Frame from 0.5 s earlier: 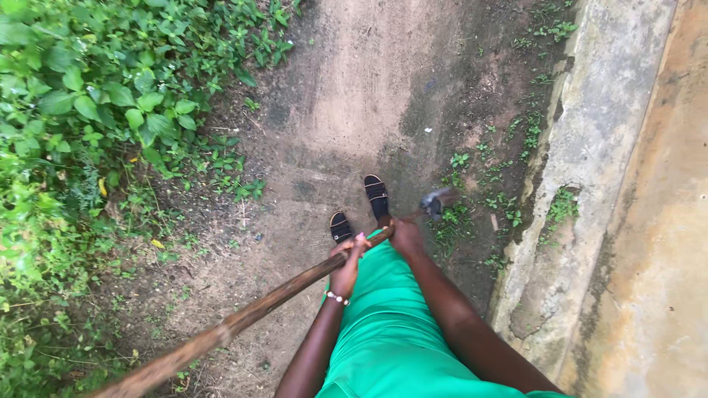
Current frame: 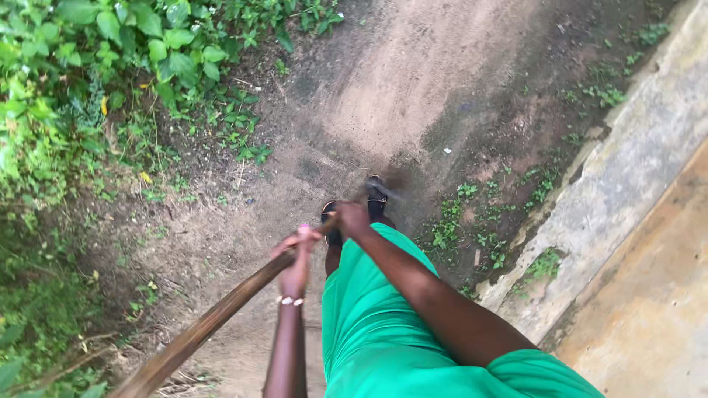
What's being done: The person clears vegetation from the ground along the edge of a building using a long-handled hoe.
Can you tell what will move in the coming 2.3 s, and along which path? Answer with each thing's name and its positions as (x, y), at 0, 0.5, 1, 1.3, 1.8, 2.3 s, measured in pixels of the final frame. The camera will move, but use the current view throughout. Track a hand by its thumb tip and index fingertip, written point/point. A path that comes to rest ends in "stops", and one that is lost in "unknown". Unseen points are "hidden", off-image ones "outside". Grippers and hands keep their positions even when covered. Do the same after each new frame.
long wooden-handled hoe: (271, 271) (260, 270) (298, 255) (289, 258) (198, 226) (262, 222)
left hand: (307, 232)/(316, 243) (240, 273)/(260, 282) (359, 217)/(368, 230) (330, 218)/(336, 227) (161, 233)/(180, 253) (326, 181)/(333, 197)
right hand: (333, 217)/(338, 215) (291, 213)/(287, 206) (392, 216)/(395, 213) (351, 203)/(357, 198) (228, 182)/(229, 174) (374, 193)/(375, 187)

